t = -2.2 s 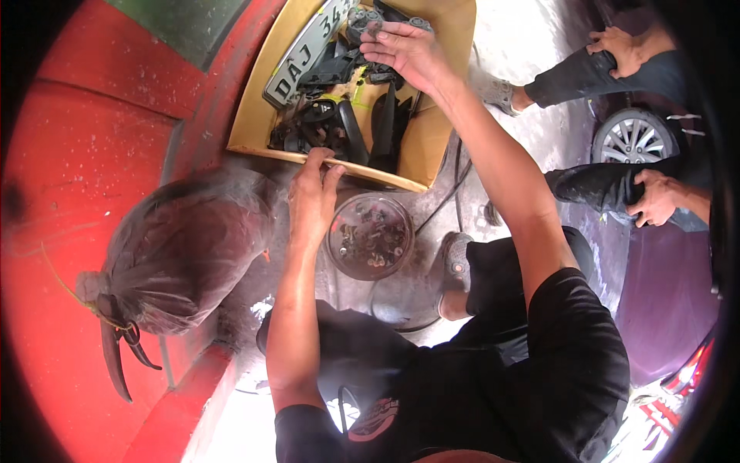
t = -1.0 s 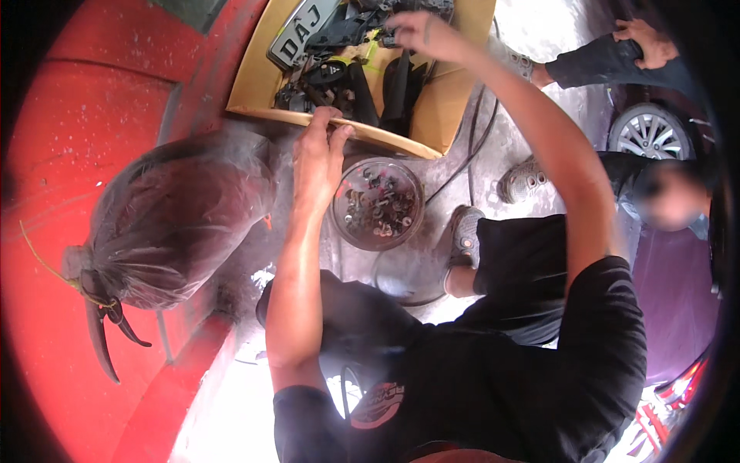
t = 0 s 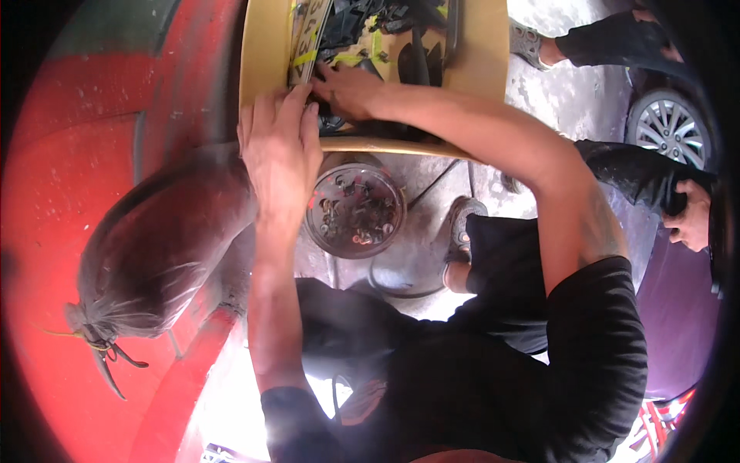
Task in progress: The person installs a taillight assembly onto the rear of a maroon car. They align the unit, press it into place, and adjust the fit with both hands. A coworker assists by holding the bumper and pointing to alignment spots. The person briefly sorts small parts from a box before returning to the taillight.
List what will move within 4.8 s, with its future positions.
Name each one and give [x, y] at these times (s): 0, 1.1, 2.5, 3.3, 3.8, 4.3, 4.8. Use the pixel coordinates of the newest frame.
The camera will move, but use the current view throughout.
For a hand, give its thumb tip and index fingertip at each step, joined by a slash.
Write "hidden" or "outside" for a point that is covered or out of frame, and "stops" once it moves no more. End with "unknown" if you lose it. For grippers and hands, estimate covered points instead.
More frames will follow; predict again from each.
open cardboard box: [376, 64] [375, 90] [373, 77] [373, 90] stops
white license plate: [310, 32] [287, 68] [286, 53] [287, 72] stops
metal lock cylinder with lever: hidden hidden hidden [313, 117] [320, 121] stops
left hand: [308, 107]/[307, 83] [272, 43]/[265, 26] [259, 64]/[262, 48] stops
right hand: [331, 110]/[307, 78] [344, 65]/[328, 60] [340, 111]/[316, 103] [328, 94]/[303, 93] [319, 113]/[318, 110] [328, 111]/[324, 105] [311, 129]/[306, 125]

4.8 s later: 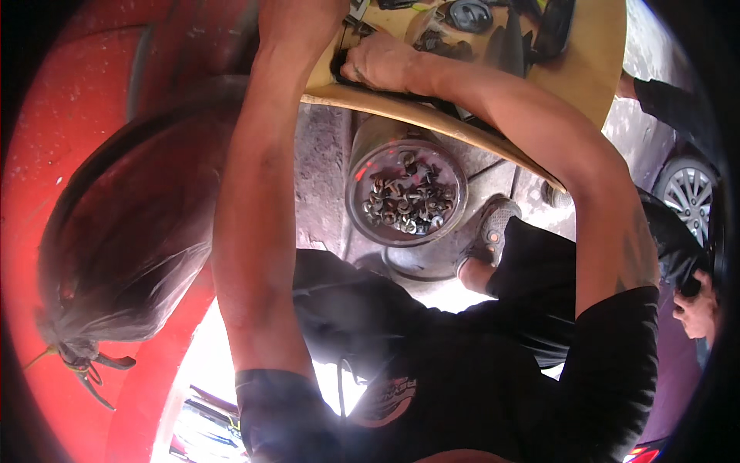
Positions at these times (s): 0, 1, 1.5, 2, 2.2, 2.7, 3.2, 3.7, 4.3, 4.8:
open cardboard box: [465, 60] [466, 44] [469, 41] [469, 50] [467, 43] [469, 29] stops
white license plate: [358, 7] outside outside outside outside outside outside outside outside outside
triangular black trim cover: hidden hidden hidden hidden hidden outside [415, 31] stops
flat black rectangular panel: hidden hidden hidden hidden hidden [496, 95] [496, 95] [496, 95] [496, 95] [559, 43]
right hand: [363, 79]/[359, 72] [396, 17]/[376, 21] [407, 12]/[382, 17] [406, 23]/[401, 23] [410, 30]/[388, 10] [421, 0]/outside [416, 4]/outside [413, 29]/outside [513, 0]/outside [520, 1]/outside

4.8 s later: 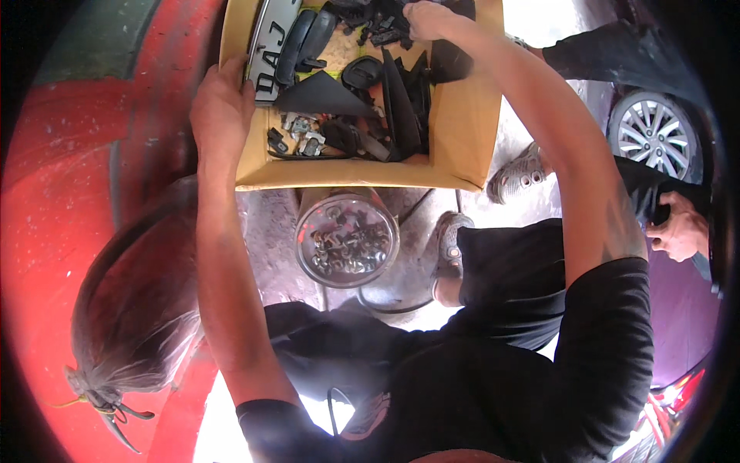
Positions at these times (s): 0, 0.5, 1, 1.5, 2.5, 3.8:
open cardboard box: [361, 81] [362, 81] [360, 85] [360, 83] [361, 72] [366, 99]
white license plate: [275, 39] [273, 39] [268, 46] [269, 46] [275, 28] [261, 82]
pointed black trim piece: [400, 106] [400, 106] [400, 106] [400, 106] [400, 106] [411, 127]
right hand: [413, 27]/[410, 22] [395, 18]/[401, 10] [368, 25]/[362, 21] [371, 28]/[368, 16] outside [405, 121]/[378, 97]

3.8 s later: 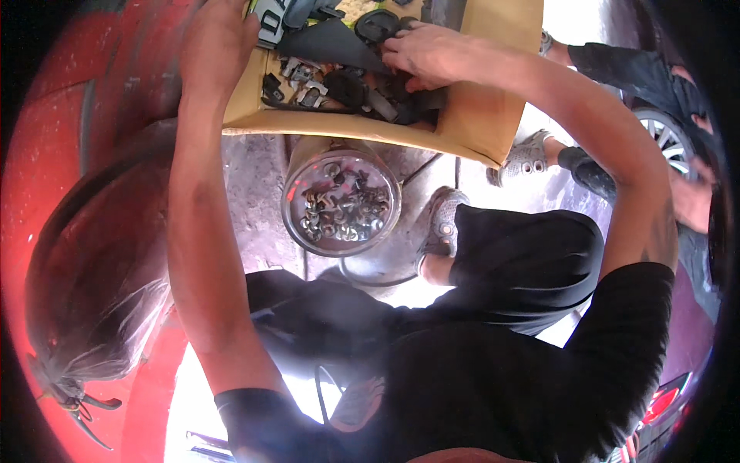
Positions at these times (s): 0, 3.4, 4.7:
open cardboard box: [387, 52] [404, 104] [387, 59]
right hand: [419, 86]/[394, 57] [444, 34]/[431, 25] [368, 60]/[345, 31]

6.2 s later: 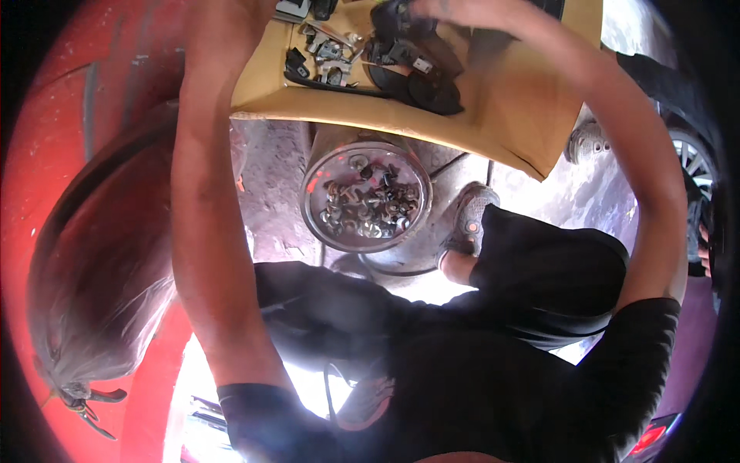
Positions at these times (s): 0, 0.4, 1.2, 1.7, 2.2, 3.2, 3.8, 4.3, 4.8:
open cardboard box: [422, 58] [432, 69] [425, 66] [427, 43] [431, 36] outside [433, 4] outside outside
white license plate: [293, 8] [304, 3] [300, 5] outside outside outside outside outside outside
right hand: [416, 8]/outside [409, 62]/[373, 48] [463, 56]/[462, 54] [416, 42]/[389, 34] outside outside outside outside outside

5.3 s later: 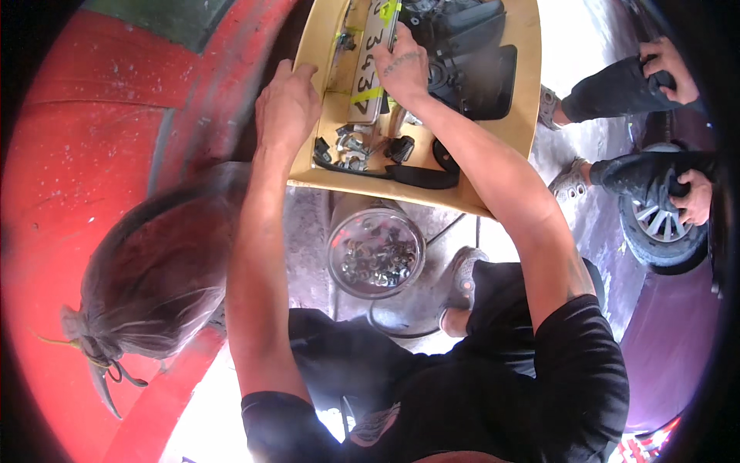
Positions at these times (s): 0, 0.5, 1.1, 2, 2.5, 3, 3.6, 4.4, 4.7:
open cardboard box: [416, 98] [418, 126] [414, 131] [411, 136] [413, 139] [413, 143] [411, 142] [412, 145] [415, 137]
white license plate: [375, 58] [335, 86] [329, 101] [327, 105] [327, 108] [326, 110] [327, 109] [327, 108] [331, 99]
metal lock cylinder with lever: [353, 148] [353, 148] [353, 148] [353, 148] [353, 148] [357, 148] [356, 130] [358, 146] [360, 139]
right hand: [379, 47]/[389, 34] [359, 48]/[350, 32] [387, 114]/[359, 107] [401, 144]/[399, 137] [416, 131]/[405, 128] [363, 141]/[352, 129] [359, 172]/[356, 162] [373, 142]/[360, 138] [409, 158]/[413, 155]

